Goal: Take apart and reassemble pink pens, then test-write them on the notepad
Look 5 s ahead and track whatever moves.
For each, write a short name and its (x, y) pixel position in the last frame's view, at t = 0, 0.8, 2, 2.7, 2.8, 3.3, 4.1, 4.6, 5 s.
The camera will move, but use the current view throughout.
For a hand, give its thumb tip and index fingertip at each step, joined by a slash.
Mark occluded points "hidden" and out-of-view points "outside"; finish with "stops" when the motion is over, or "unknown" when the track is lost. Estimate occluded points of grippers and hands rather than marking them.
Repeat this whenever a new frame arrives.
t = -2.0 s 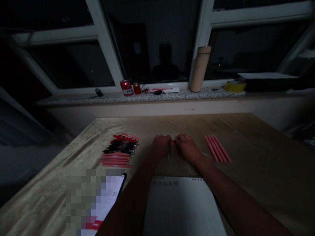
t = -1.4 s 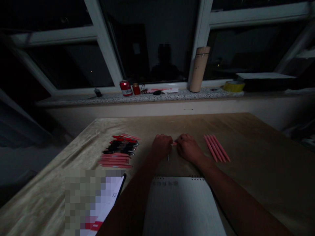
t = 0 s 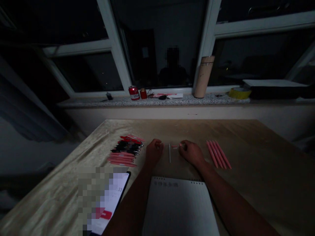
left hand: (162, 144)/(161, 143) (162, 144)/(161, 146) (163, 144)/(162, 142) (163, 144)/(162, 146) (162, 143)/(162, 147) (163, 146)/(157, 153) stops
right hand: (181, 146)/(181, 144) (183, 143)/(184, 146) (192, 141)/(192, 139) (187, 144)/(186, 144) (187, 144)/(186, 143) (190, 145)/(195, 152) stops

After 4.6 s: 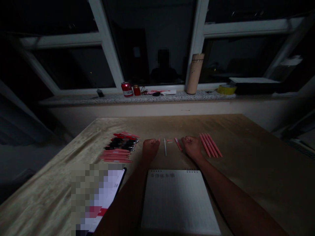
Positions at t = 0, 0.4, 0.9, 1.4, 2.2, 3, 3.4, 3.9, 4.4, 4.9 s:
pink pen barrel: (178, 145) (178, 145) (178, 145) (178, 143) (177, 142) (178, 140) (177, 140) (178, 141) (178, 142) (177, 139)
white pen refill: (165, 147) (165, 147) (165, 147) (165, 147) (165, 143) (164, 136) (167, 133) (166, 136) hidden hidden
left hand: (160, 140)/(154, 149) (160, 140)/(154, 148) (159, 140)/(157, 145) (167, 149)/(165, 143) (166, 147)/(163, 148) (169, 142)/(166, 142) (165, 137)/(166, 142) (166, 140)/(165, 144) (167, 143)/(164, 142) (168, 141)/(168, 141)
right hand: (183, 139)/(189, 146) (183, 139)/(189, 147) (181, 138)/(187, 145) (176, 143)/(179, 143) (178, 142)/(180, 144) (178, 142)/(178, 142) (176, 141)/(174, 139) (178, 142)/(177, 140) (180, 143)/(179, 143) (174, 145)/(172, 142)

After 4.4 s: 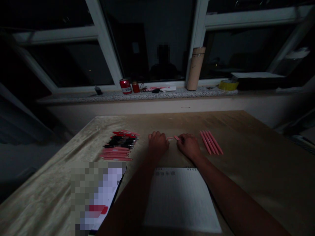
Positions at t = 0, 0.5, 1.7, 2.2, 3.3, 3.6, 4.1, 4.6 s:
white pen refill: hidden hidden (164, 147) (164, 147) (164, 147) (164, 147) (164, 147) (166, 139)
left hand: (167, 140)/(164, 139) (168, 139)/(168, 139) (168, 139)/(167, 139) (172, 140)/(170, 140) (168, 138)/(168, 138) (169, 138)/(170, 138) (164, 140)/(163, 138) (163, 143)/(161, 142)
right hand: (180, 141)/(179, 140) (174, 142)/(172, 140) (176, 139)/(175, 139) (175, 139)/(173, 139) (178, 141)/(172, 138) stops

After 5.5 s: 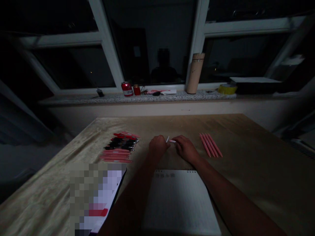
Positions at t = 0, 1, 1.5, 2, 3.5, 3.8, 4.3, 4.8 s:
white pen refill: hidden (165, 133) (166, 132) (168, 129) (178, 131) (178, 131) (176, 132) (175, 132)
right hand: (177, 144)/(171, 141) (177, 142)/(172, 138) (178, 139)/(177, 131) (177, 140)/(176, 132) (176, 141)/(175, 134) stops

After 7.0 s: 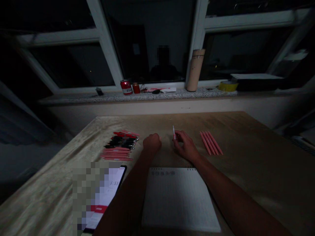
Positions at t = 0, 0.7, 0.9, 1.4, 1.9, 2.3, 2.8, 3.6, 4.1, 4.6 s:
pink pen top half: hidden (167, 119) (168, 121) (173, 126) stops
left hand: (161, 139)/(158, 141) (170, 120)/(168, 120) (172, 123)/(169, 122) (176, 130)/(173, 128) stops
right hand: (175, 140)/(172, 134) (175, 141)/(171, 135) (175, 141)/(171, 135) (175, 140)/(175, 132) (175, 140)/(175, 132) (172, 142)/(172, 139) (172, 142)/(172, 139) (171, 143)/(173, 139) stops

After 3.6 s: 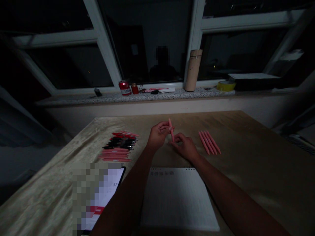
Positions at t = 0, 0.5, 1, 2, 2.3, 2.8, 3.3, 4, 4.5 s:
pink pen barrel: (172, 136) (173, 136) (173, 136) (172, 136) (171, 137) (171, 136) (171, 137) (178, 132) (182, 133)
pink pen top half: (170, 124) (170, 124) (171, 125) (171, 125) (170, 125) (170, 125) (169, 125) (168, 131) (174, 138)
left hand: (173, 128)/(171, 126) (173, 128)/(171, 126) (174, 128)/(171, 126) (174, 127)/(174, 128) (175, 128)/(172, 127) (174, 128)/(173, 128) (173, 128)/(173, 130) (166, 131)/(165, 132) (173, 143)/(171, 141)
right hand: (170, 143)/(172, 139) (171, 142)/(173, 141) (171, 142)/(173, 141) (171, 143)/(169, 143) (171, 143)/(169, 143) (171, 143)/(169, 144) (171, 143)/(169, 145) (181, 133)/(180, 135) (188, 130)/(187, 130)

